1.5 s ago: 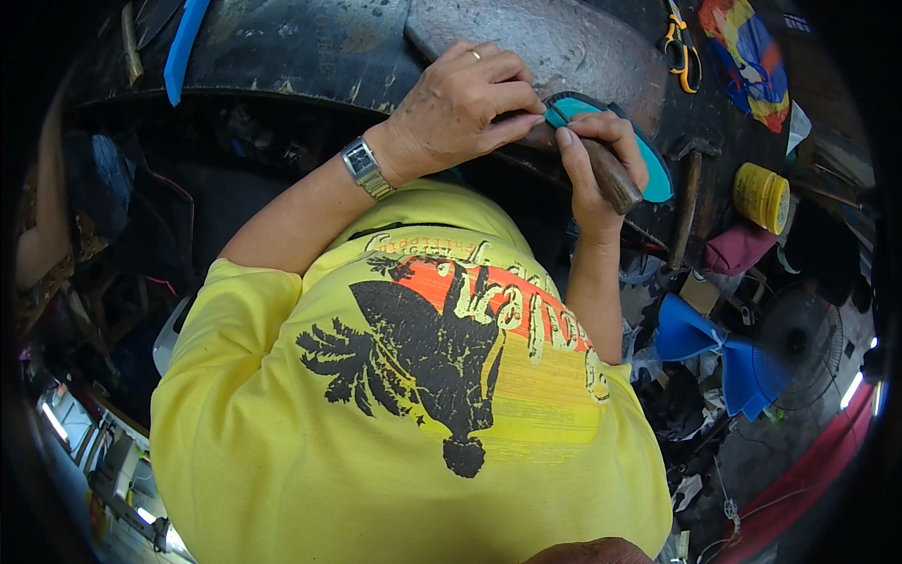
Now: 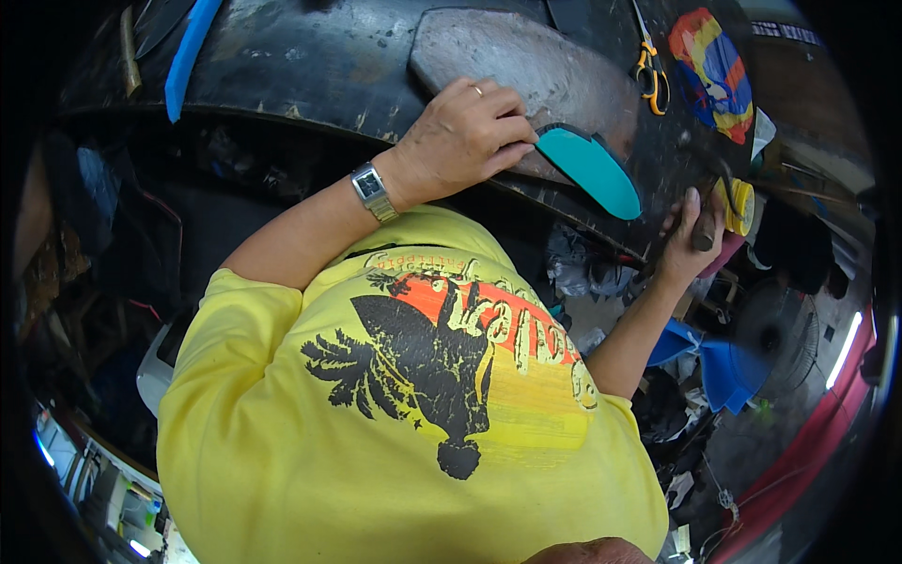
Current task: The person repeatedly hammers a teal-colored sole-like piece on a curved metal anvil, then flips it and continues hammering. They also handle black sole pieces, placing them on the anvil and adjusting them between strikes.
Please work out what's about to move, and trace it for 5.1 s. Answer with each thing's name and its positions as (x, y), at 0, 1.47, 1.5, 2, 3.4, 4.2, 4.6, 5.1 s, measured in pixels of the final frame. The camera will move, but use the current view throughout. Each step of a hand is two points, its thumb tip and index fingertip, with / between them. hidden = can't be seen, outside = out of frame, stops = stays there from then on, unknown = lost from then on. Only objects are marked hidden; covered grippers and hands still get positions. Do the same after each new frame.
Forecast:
wooden-handled hammer: (705, 209) (643, 190) (625, 186) (636, 181) (626, 192) (627, 152) (630, 138) (655, 139)
teal and black sole piece: (589, 171) (581, 166) (577, 163) (587, 178) (576, 73) (537, 66) (537, 66) (535, 46)
left hand: (522, 148)/(526, 136) (526, 200)/(556, 165) (527, 202)/(558, 164) (535, 197)/(560, 166) (570, 139)/(570, 114) (508, 192)/(522, 179) (481, 98)/(497, 76) (487, 110)/(509, 81)
right hand: (681, 190)/(692, 187) (590, 176)/(601, 160) (582, 174)/(594, 157) (609, 182)/(624, 176) (593, 166)/(608, 153) (611, 146)/(622, 144) (624, 151)/(646, 141) (562, 106)/(592, 82)

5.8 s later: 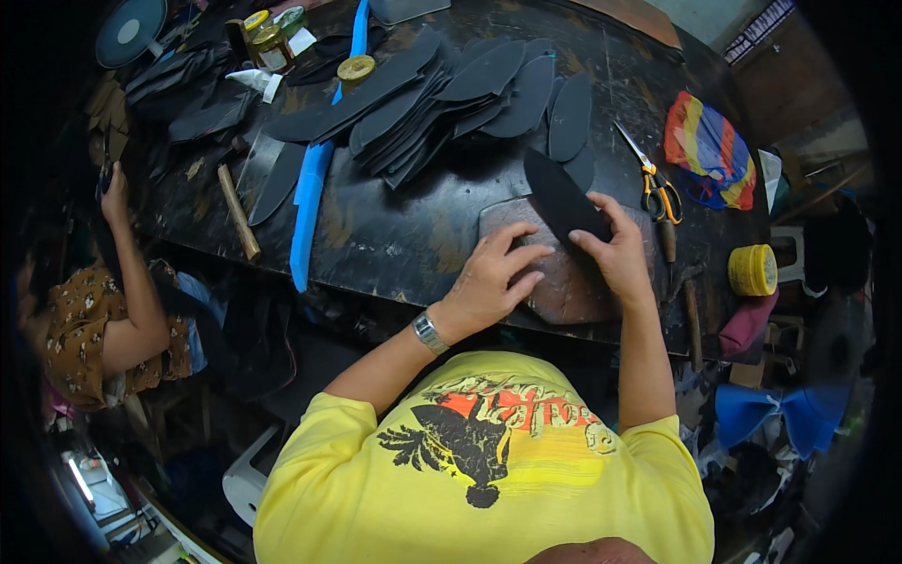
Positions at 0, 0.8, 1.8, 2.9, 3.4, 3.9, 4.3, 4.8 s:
teal and black sole piece: (567, 202) (573, 144) (567, 129) (522, 71) (485, 75) (537, 107) hidden hidden
left hand: (536, 275)/(546, 247) (577, 178)/(562, 136) (579, 161)/(554, 135) (509, 137)/(499, 135) (502, 151)/(494, 119) (466, 230)/(475, 217) (482, 271)/(488, 264) (474, 252)/(477, 244)
right hand: (572, 233)/(588, 193) (568, 138)/(593, 127) (570, 143)/(591, 123) (527, 76)/(546, 57) (494, 78)/(511, 66) (536, 208)/(546, 193) (542, 366)/(553, 357) (523, 357)/(534, 341)

